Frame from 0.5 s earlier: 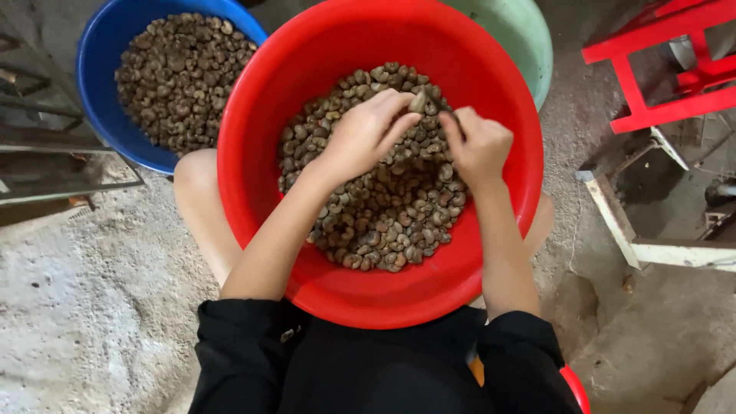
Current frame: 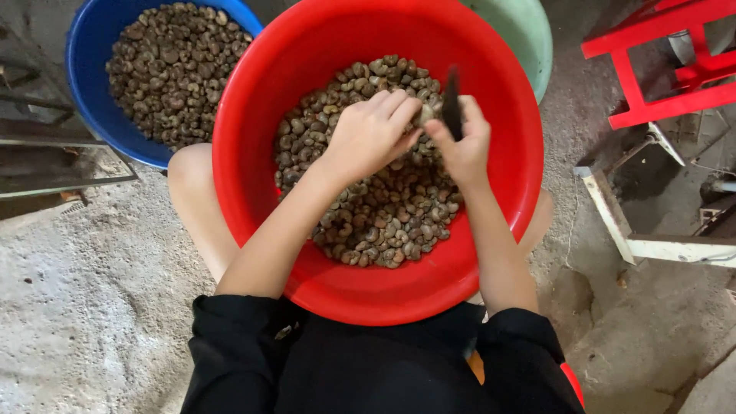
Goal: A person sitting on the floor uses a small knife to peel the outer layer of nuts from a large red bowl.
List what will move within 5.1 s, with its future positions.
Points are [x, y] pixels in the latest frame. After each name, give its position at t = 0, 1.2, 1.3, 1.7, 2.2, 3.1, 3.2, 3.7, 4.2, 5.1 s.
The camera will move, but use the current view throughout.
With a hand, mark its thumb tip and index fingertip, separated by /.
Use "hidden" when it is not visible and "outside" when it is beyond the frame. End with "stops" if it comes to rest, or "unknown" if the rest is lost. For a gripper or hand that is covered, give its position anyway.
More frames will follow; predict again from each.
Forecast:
small dark knife: [452, 105] [450, 95] [455, 92] [443, 104] [447, 100] [584, 68] [580, 69] [632, 112] [644, 131] [669, 172]
grey-brown cashew nut: [425, 114] [427, 120] [431, 125] [408, 104] [423, 124] hidden hidden hidden hidden hidden
left hand: [419, 126]/[416, 105] [429, 129]/[431, 107] [436, 135]/[442, 108] [409, 110]/[389, 121] [424, 132]/[407, 135] [404, 206]/[419, 197] [401, 158]/[412, 152] [340, 110]/[335, 86] [407, 214]/[408, 169] [325, 102]/[327, 88]
right hand: [419, 121]/[434, 112] [445, 113]/[430, 123] [450, 119]/[432, 128] [452, 116]/[439, 124] [453, 111]/[443, 122] [563, 57]/[575, 63] [560, 60]/[569, 64] [622, 101]/[638, 99] [545, 304]/[543, 310] [654, 165]/[637, 180]

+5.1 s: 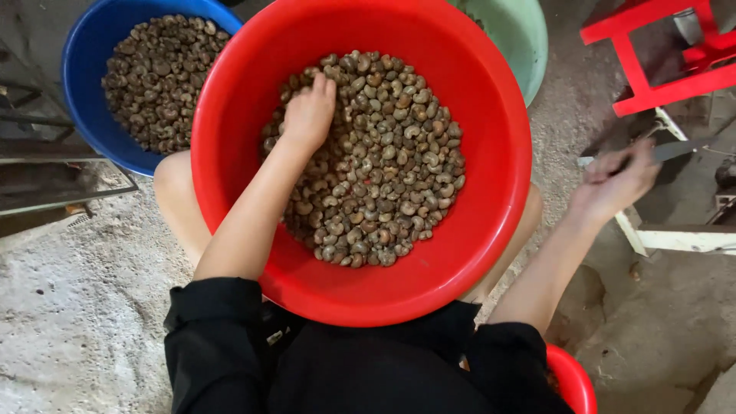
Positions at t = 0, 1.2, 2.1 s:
small dark knife: [667, 152] [415, 75] hidden
left hand: [318, 100]/[320, 85] [385, 82]/[388, 69] [380, 93]/[388, 87]
right hand: [651, 145]/[634, 162] [417, 82]/[416, 81] [420, 95]/[430, 97]

